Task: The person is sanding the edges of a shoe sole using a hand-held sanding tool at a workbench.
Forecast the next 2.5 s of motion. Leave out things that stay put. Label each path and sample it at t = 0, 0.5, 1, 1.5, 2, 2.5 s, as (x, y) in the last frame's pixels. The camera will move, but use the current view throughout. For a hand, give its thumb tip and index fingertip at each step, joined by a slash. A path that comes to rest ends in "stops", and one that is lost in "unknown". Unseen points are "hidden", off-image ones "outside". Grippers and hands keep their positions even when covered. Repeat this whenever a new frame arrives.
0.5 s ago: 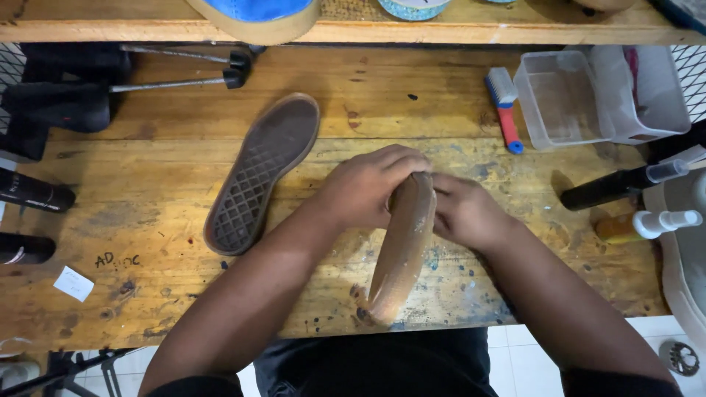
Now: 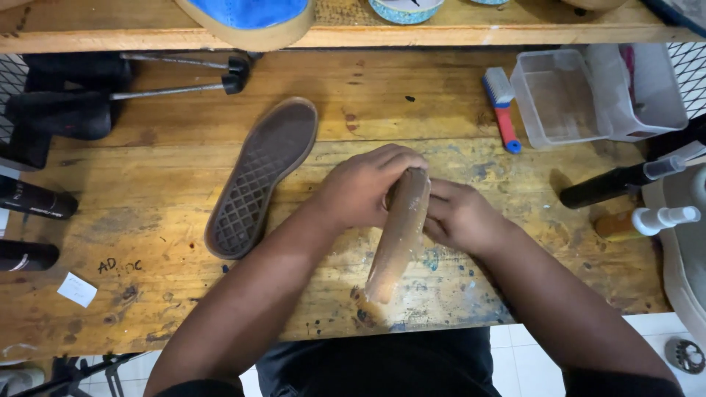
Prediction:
tan rubber shoe sole: (400, 234) (405, 239) (400, 235) (403, 225) (416, 181) (421, 176)
left hand: (413, 217)/(422, 166) (414, 221)/(424, 169) (412, 221)/(423, 169) (417, 220)/(427, 166) (420, 209)/(424, 145) (413, 212)/(420, 148)

